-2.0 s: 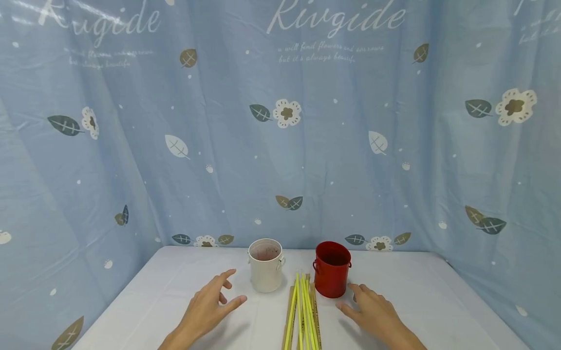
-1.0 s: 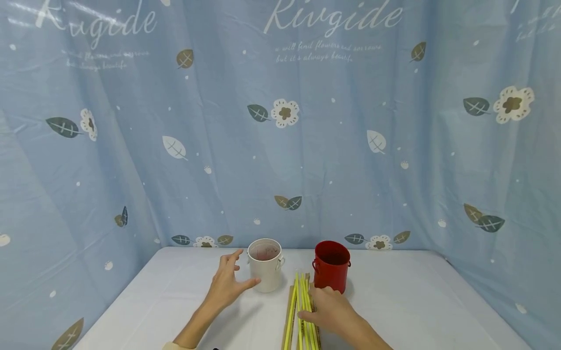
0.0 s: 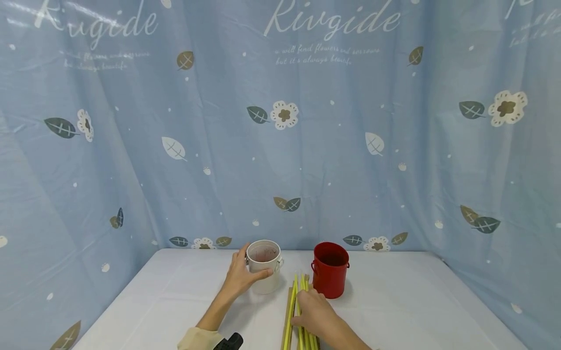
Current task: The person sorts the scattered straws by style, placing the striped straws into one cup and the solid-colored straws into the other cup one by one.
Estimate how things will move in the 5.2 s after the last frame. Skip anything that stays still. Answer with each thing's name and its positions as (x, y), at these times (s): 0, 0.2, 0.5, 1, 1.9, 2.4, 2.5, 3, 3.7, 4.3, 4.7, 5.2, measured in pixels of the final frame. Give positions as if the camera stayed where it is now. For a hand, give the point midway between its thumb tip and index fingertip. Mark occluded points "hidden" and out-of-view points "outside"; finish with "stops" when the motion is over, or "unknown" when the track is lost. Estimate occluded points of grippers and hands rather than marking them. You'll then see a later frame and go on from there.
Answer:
yellow-green wrapped straw: (300, 315) (300, 315) (301, 317) (302, 317) (300, 299) (292, 286) (291, 281) (286, 257) (282, 225) (276, 208) (275, 217) (271, 234)
right hand: (292, 322) (293, 323) (295, 322) (296, 320) (293, 287) (287, 276) (286, 271) (282, 251) (279, 223) (273, 206) (272, 215) (268, 233)

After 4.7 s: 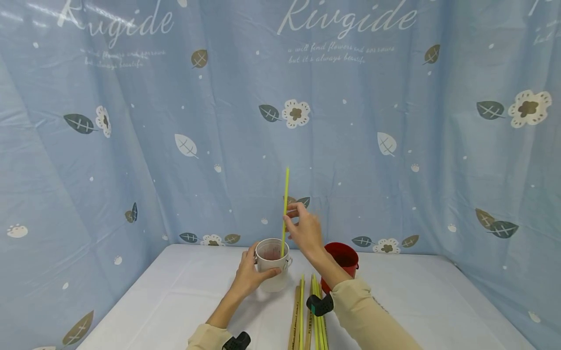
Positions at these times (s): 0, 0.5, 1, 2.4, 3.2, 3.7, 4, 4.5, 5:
yellow-green wrapped straw: (285, 216) (280, 232) (277, 238) stops
right hand: (282, 214) (277, 232) (275, 239) (274, 237) (294, 266) (297, 286) (299, 291) (295, 302) (293, 308)

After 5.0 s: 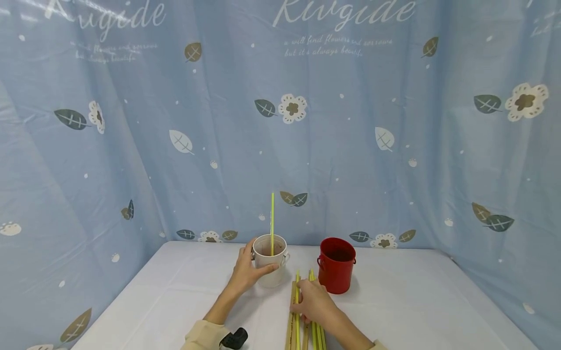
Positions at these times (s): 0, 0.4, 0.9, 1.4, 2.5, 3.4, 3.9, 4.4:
yellow-green wrapped straw: (298, 314) (298, 314) (301, 311) (303, 308) (304, 297) (301, 280) (301, 271) (299, 260)
right hand: (291, 303) (290, 309) (294, 297) (295, 291) (296, 275) (297, 264) (297, 260) (296, 251)

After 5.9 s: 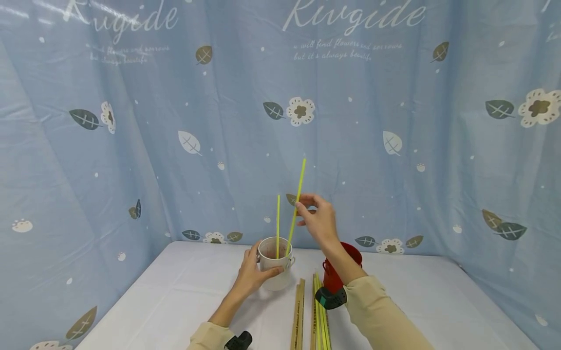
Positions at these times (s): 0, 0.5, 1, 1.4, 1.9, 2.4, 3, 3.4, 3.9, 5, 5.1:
yellow-green wrapped straw: (295, 208) (294, 210) (289, 231) (287, 240) (285, 241) (289, 237) stops
right hand: (295, 202) (292, 205) (287, 225) (284, 235) (283, 239) (285, 238) (286, 246) (296, 259) (305, 270) (312, 289) (313, 291)

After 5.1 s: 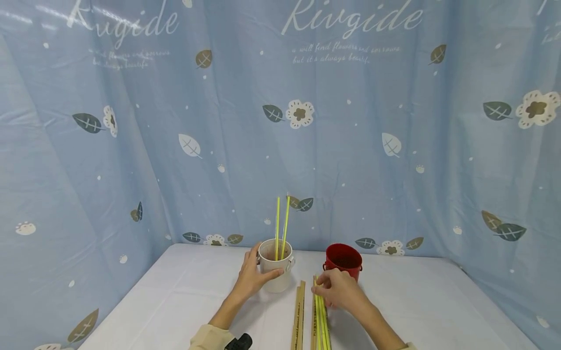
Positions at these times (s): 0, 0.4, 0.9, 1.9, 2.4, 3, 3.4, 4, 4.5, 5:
yellow-green wrapped straw: hidden (322, 317) (322, 317) (322, 317) (323, 317) (325, 317) (326, 316) (327, 309) (323, 295) (324, 288)
right hand: (313, 293) (315, 298) (315, 303) (315, 308) (316, 309) (317, 309) (318, 304) (316, 295) (316, 274) (319, 265)

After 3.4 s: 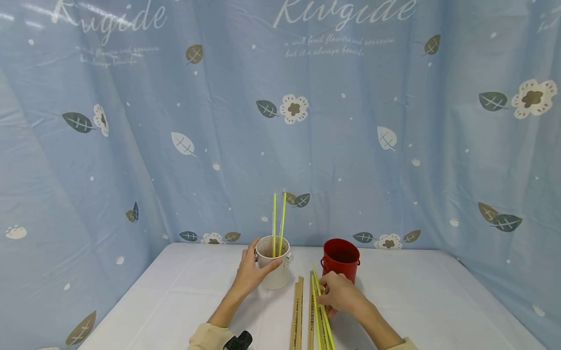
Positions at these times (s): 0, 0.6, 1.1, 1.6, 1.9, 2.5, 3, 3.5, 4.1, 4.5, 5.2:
yellow-green wrapped straw: (323, 311) (324, 305) (320, 291) (321, 284) (321, 282) (321, 281) (321, 279) (319, 272) (311, 246) (305, 229) (296, 209)
right hand: (316, 300) (313, 291) (313, 270) (315, 261) (316, 261) (316, 261) (316, 259) (315, 255) (310, 234) (303, 217) (296, 198)

